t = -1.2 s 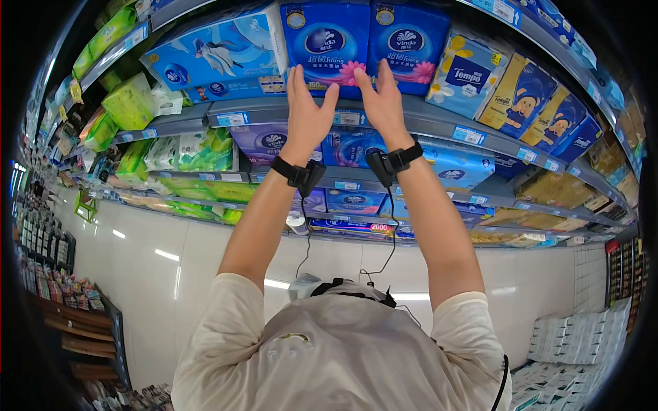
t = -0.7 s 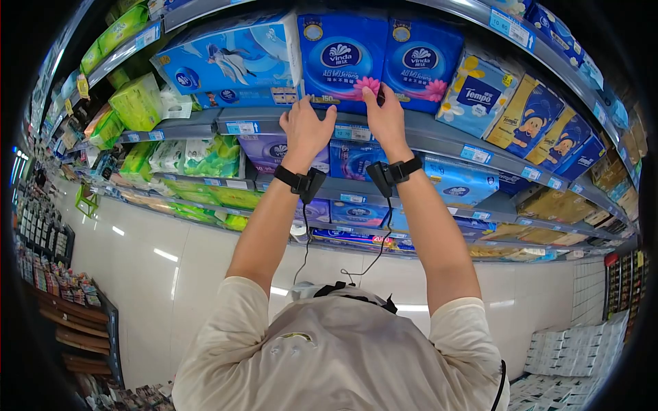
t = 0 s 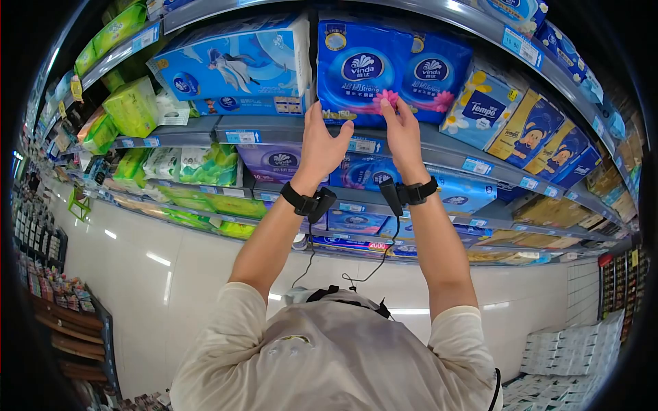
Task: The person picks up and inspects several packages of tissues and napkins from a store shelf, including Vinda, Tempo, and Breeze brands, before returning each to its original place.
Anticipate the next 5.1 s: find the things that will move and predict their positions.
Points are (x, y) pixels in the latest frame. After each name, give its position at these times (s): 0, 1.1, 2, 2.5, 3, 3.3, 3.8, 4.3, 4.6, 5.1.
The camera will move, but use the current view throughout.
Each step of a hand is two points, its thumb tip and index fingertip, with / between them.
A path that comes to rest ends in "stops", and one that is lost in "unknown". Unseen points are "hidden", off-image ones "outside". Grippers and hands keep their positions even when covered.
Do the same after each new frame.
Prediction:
dark blue Vinda tissue pack: (363, 73) (358, 69) (359, 60) stops
left hand: (350, 122)/(322, 99) (353, 120)/(317, 94) (353, 116)/(350, 94) (374, 122)/(371, 96) (420, 136)/(425, 111) (417, 132)/(420, 112) (415, 126)/(417, 116) (407, 139)/(411, 134) (365, 206)/(366, 204) (300, 269)/(298, 270)
right hand: (385, 100)/(383, 93) (366, 104)/(386, 95) (361, 115)/(369, 98) (385, 113)/(393, 95) (424, 127)/(434, 102) (427, 125)/(436, 102) (422, 116)/(433, 96) (427, 135)/(432, 121) (415, 205)/(415, 204) (396, 270)/(399, 270)

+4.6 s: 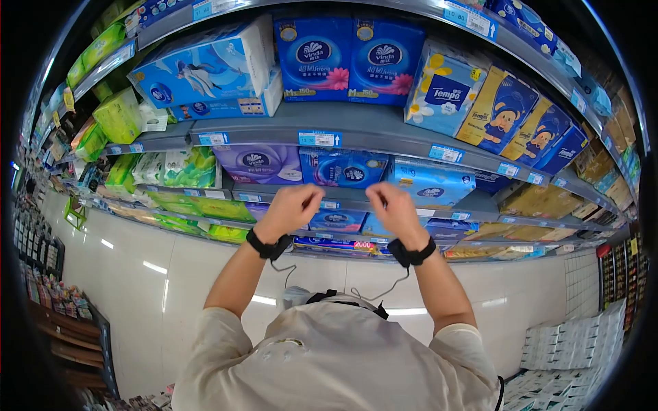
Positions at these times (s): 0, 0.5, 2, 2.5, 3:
left hand: (319, 196)/(321, 194) (275, 266)/(274, 267) (202, 377)/(206, 379) (218, 400)/(222, 401) (211, 391)/(215, 393)
right hand: (371, 194)/(372, 193) (371, 265)/(375, 266) (341, 309)/(342, 310) (288, 319)/(290, 320) (243, 310)/(247, 311)

